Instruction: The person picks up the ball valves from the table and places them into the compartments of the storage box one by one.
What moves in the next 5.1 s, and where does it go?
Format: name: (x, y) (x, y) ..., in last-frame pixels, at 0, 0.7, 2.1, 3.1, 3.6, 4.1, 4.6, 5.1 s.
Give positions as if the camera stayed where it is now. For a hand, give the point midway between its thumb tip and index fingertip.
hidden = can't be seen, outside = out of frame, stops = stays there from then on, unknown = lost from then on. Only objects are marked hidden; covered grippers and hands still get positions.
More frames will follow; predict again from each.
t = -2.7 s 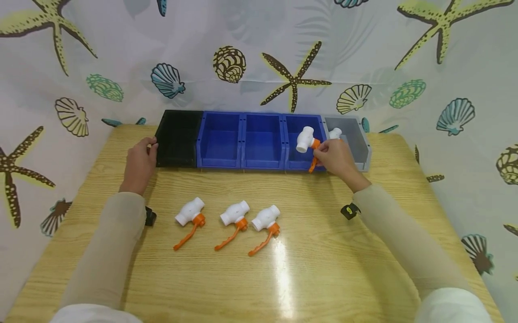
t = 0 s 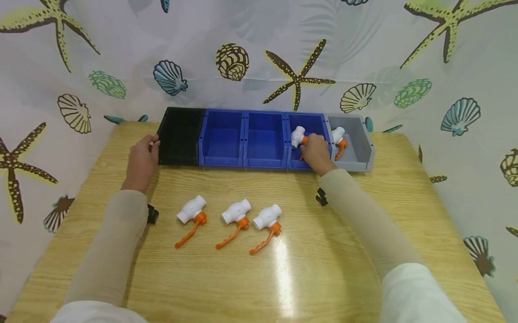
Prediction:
right hand: (305, 149) (305, 148) (305, 148) (312, 164) (301, 203) (289, 225) (281, 236) (280, 237)

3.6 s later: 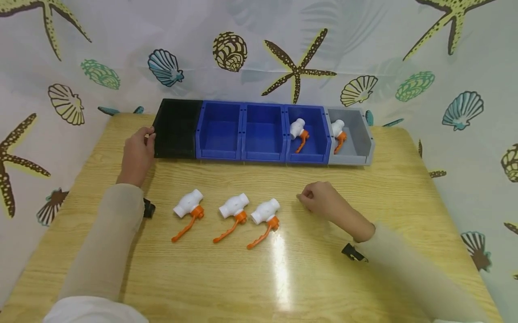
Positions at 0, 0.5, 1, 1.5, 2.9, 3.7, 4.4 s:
right hand: (300, 199) (287, 221) (279, 231) (277, 232) (278, 231) (281, 225) (282, 219)

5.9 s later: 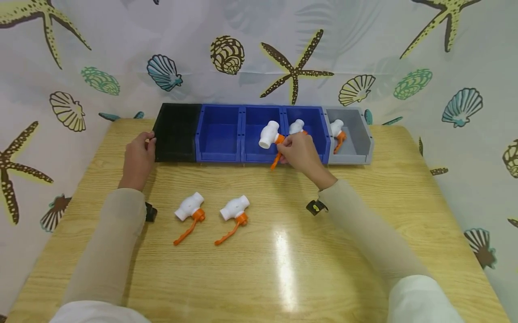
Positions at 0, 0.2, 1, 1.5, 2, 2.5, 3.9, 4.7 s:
white ball valve with orange handle: (273, 138) (270, 133) (263, 125) (260, 128) stops
right hand: (279, 151) (276, 145) (271, 138) (266, 136) (264, 134) (265, 135) (263, 138) (269, 145)

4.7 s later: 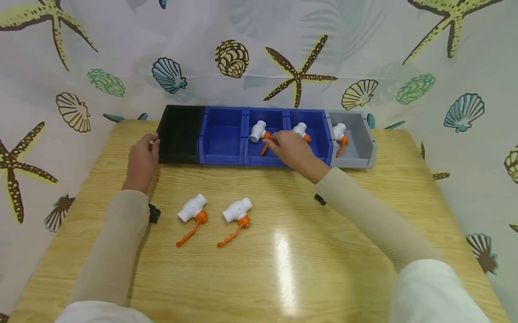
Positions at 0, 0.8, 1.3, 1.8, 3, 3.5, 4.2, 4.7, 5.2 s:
left hand: (166, 140) (166, 140) (166, 140) (166, 140) (166, 140) (166, 140) (176, 142) (215, 181) (234, 215)
right hand: (272, 148) (314, 176) (356, 181) (380, 152) (367, 146) stops

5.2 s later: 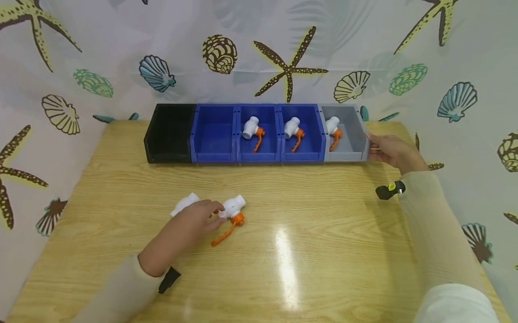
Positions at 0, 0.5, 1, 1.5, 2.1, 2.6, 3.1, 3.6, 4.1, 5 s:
white ball valve with orange handle: (234, 213) (234, 213) (234, 212) (232, 212) (232, 211) (231, 211) (231, 211) (231, 209) (226, 191) (218, 153)
left hand: (227, 214) (231, 227) (234, 230) (230, 228) (227, 227) (223, 226) (221, 225) (220, 223) (219, 209) (216, 173)

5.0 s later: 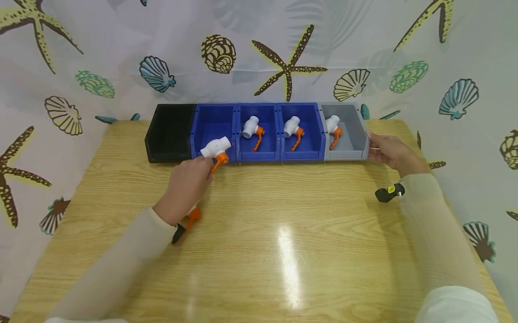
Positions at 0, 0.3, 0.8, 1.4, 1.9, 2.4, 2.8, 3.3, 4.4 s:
white ball valve with orange handle: (218, 153) (217, 147) (219, 135) (219, 131) stops
left hand: (215, 172) (215, 167) (220, 155) (221, 148) (221, 143) (219, 143) (220, 143) (220, 142) (222, 138)

